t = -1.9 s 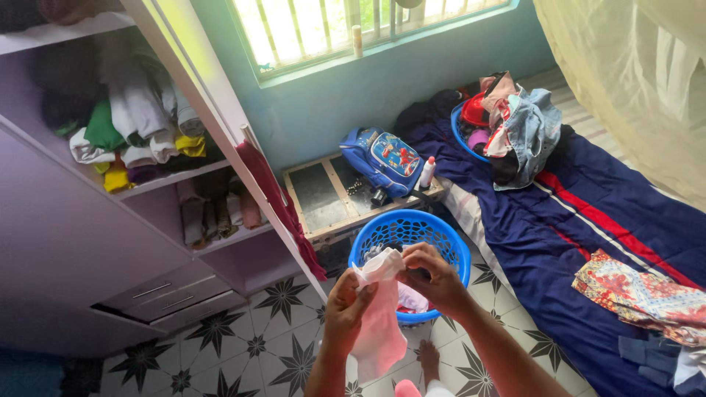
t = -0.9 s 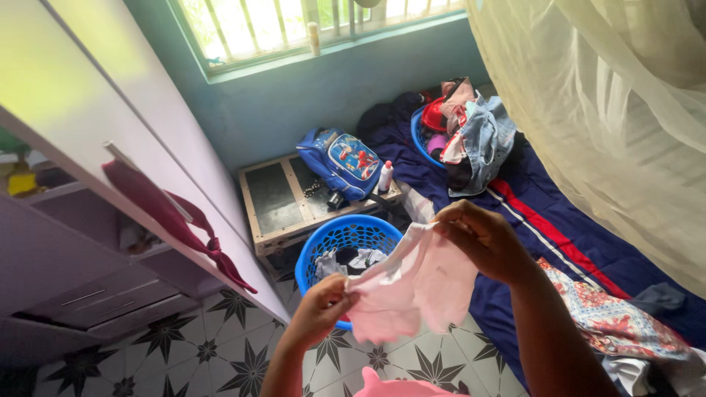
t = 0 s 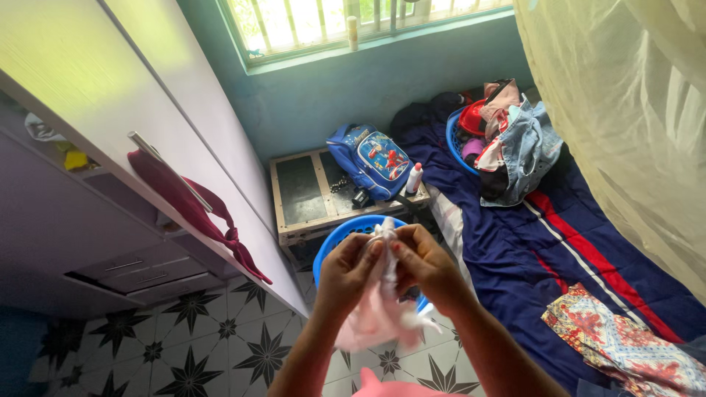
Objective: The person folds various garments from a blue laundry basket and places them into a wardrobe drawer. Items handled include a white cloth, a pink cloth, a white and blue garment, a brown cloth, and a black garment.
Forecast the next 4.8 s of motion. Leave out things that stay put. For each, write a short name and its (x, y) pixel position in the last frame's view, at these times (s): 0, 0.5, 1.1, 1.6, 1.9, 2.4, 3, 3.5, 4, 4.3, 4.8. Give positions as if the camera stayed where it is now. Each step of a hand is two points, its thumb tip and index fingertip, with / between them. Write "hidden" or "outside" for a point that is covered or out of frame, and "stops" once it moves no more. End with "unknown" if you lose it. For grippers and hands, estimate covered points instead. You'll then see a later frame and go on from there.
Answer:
white underwear with white waistband: (378, 300) (372, 285) (394, 269) (411, 271) (412, 265) (435, 259) (385, 301) (380, 257) (346, 276) (340, 273) (349, 267)
left hand: (376, 247)/(378, 246) (381, 258)/(381, 242) (343, 262)/(341, 253) (357, 253)/(384, 242) (376, 276)/(368, 237) (385, 294)/(381, 283) (377, 281)/(387, 267) (345, 262)/(358, 259) (339, 272)/(359, 258) (336, 269)/(357, 255) (330, 267)/(354, 252)
right hand: (403, 242)/(394, 238) (387, 266)/(380, 227) (425, 237)/(434, 227) (462, 201)/(453, 203) (457, 219)/(454, 205) (475, 199)/(487, 172) (397, 288)/(395, 268) (385, 238)/(391, 231) (347, 293)/(349, 285) (342, 305)/(342, 288) (359, 292)/(354, 283)

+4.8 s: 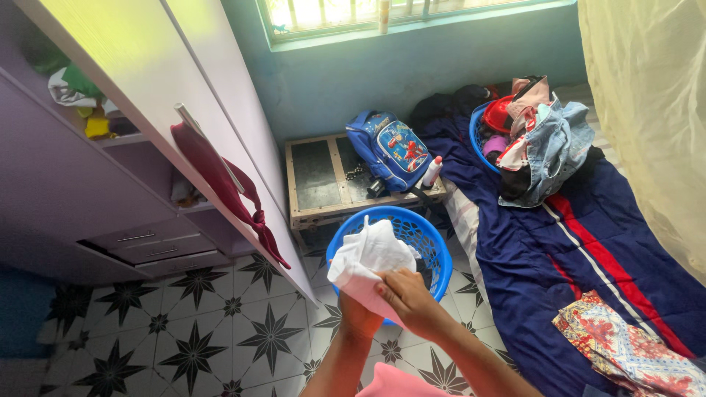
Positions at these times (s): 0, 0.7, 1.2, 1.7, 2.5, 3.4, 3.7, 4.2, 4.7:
white underwear with white waistband: (370, 265) (379, 260) (355, 264) (240, 280) (66, 350) (200, 212) (201, 186) stops
left hand: (347, 261)/(373, 247) (336, 271)/(371, 253) (343, 277)/(365, 259) (274, 284)/(286, 269) (108, 337)/(101, 318) (183, 320)/(182, 316) (180, 307)/(182, 302) (178, 286)/(188, 278) (277, 303)/(287, 292)
right hand: (378, 289)/(372, 280) (386, 296)/(379, 266) (371, 272)/(367, 258) (286, 304)/(279, 270) (151, 348)/(162, 339) (218, 220)/(226, 223) (220, 250)/(227, 257) (209, 268)/(210, 273) (286, 297)/(282, 288)

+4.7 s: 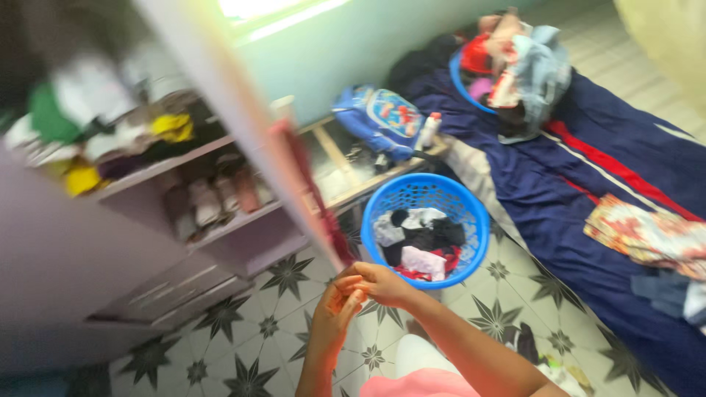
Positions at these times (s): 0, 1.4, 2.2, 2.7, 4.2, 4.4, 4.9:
whitish underwear with red-striped waistband: (387, 229) (376, 222) (404, 176) (492, 262) (617, 229) (636, 224) (685, 235)
left hand: (358, 292)/(359, 280) (383, 276)/(379, 276) (403, 247)/(393, 240) (464, 273)/(461, 274) (479, 228)/(479, 227) (500, 231)/(492, 231) (494, 249)/(490, 250)
right hand: (352, 287)/(343, 280) (370, 251)/(373, 259) (412, 224)/(414, 223) (481, 262)/(478, 261) (592, 195)/(585, 196) (595, 177)/(590, 175) (597, 188)/(597, 177)

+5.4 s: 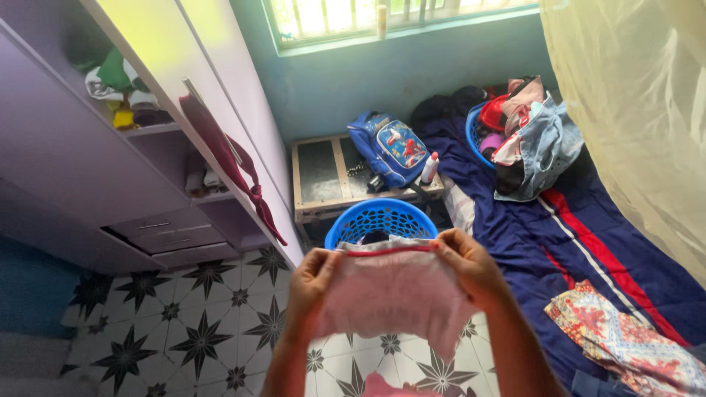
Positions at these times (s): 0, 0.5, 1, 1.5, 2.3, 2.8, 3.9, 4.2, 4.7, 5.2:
whitish underwear with red-striped waistband: (388, 292) (352, 289) (375, 313) (381, 280) (426, 276) (426, 285) (384, 298) (384, 271) (339, 274) (334, 272)
left hand: (339, 255)/(343, 259) (359, 271)/(361, 254) (347, 283)/(351, 270) (336, 261)/(337, 249) (377, 298)/(381, 272) (386, 307)/(381, 275) (369, 282)/(379, 271) (336, 245)/(337, 232) (324, 261)/(353, 251) (319, 261)/(351, 251)
right hand: (437, 241)/(433, 242) (373, 251)/(364, 235) (366, 267)/(367, 252) (416, 250)/(423, 242) (478, 229)/(466, 231) (463, 251)/(460, 237) (394, 290)/(388, 264) (387, 240)/(394, 228) (339, 270)/(340, 263) (328, 291)/(334, 277)

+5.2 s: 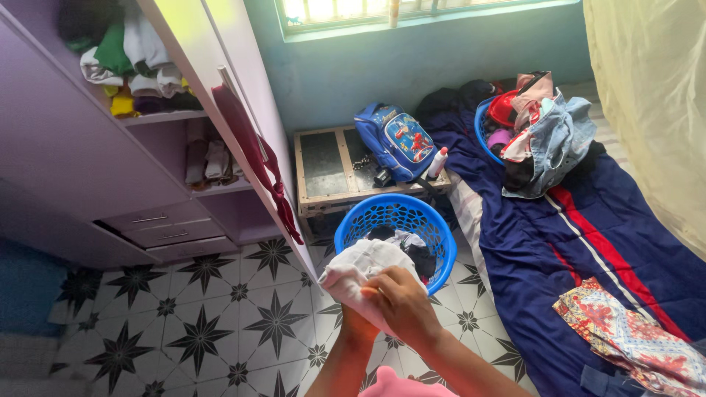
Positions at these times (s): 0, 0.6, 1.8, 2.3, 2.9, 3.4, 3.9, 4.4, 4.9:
whitish underwear with red-striped waistband: (364, 276) (382, 274) (347, 242) (231, 253) (128, 281) (119, 254) (175, 180) (170, 156) (170, 156)
left hand: (345, 263)/(377, 253) (338, 261)/(373, 246) (309, 263)/(334, 242) (239, 249)/(253, 231) (147, 288)/(174, 275) (140, 260)/(139, 268) (174, 274)/(172, 274) (180, 270)/(182, 267) (206, 251)/(215, 245)
right hand: (363, 296)/(369, 282) (388, 283)/(376, 280) (363, 258)/(357, 244) (272, 275)/(278, 251) (184, 290)/(186, 276) (172, 276)/(186, 274) (203, 184)/(213, 188) (211, 226)/(212, 228) (216, 250)/(210, 247)

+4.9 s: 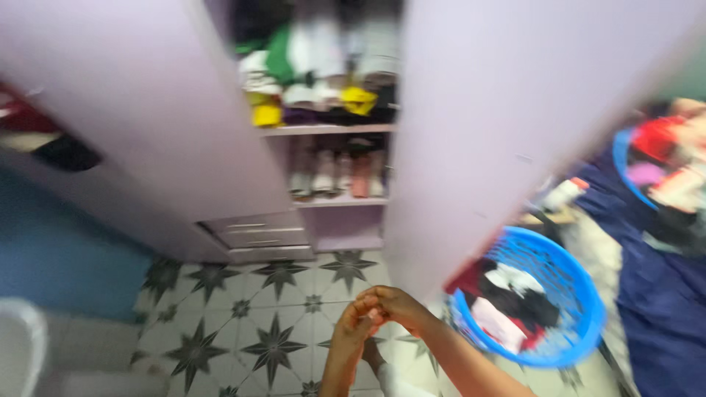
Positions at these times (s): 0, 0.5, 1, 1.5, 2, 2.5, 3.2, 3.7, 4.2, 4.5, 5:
pink cloth with red trim: (499, 324) (499, 324) (499, 324) (501, 329) (501, 311) (483, 326) (483, 326) (483, 326) (483, 326) (483, 326) hidden
black garment: (535, 309) (535, 309) (535, 309) (535, 309) (535, 309) (537, 305) (545, 295) (570, 313) (599, 310) (628, 307) outside
left hand: (373, 314)/(376, 302) (511, 354)/(512, 343) (538, 293)/(532, 289) (510, 301)/(506, 303) (505, 302)/(499, 303) (500, 313)/(492, 312) (493, 314)/(499, 331) (543, 301)/(546, 302) (593, 328)/(610, 324) (566, 369)/(574, 356) outside/(589, 321)
right hand: (372, 306)/(361, 299) (527, 334)/(512, 325) (593, 321)/(585, 318) (510, 344)/(511, 339) (517, 323)/(510, 319) (519, 316)/(521, 305) (541, 315)/(536, 321) (579, 313)/(568, 329) (569, 290)/(553, 289) (634, 309)/(607, 284) outside

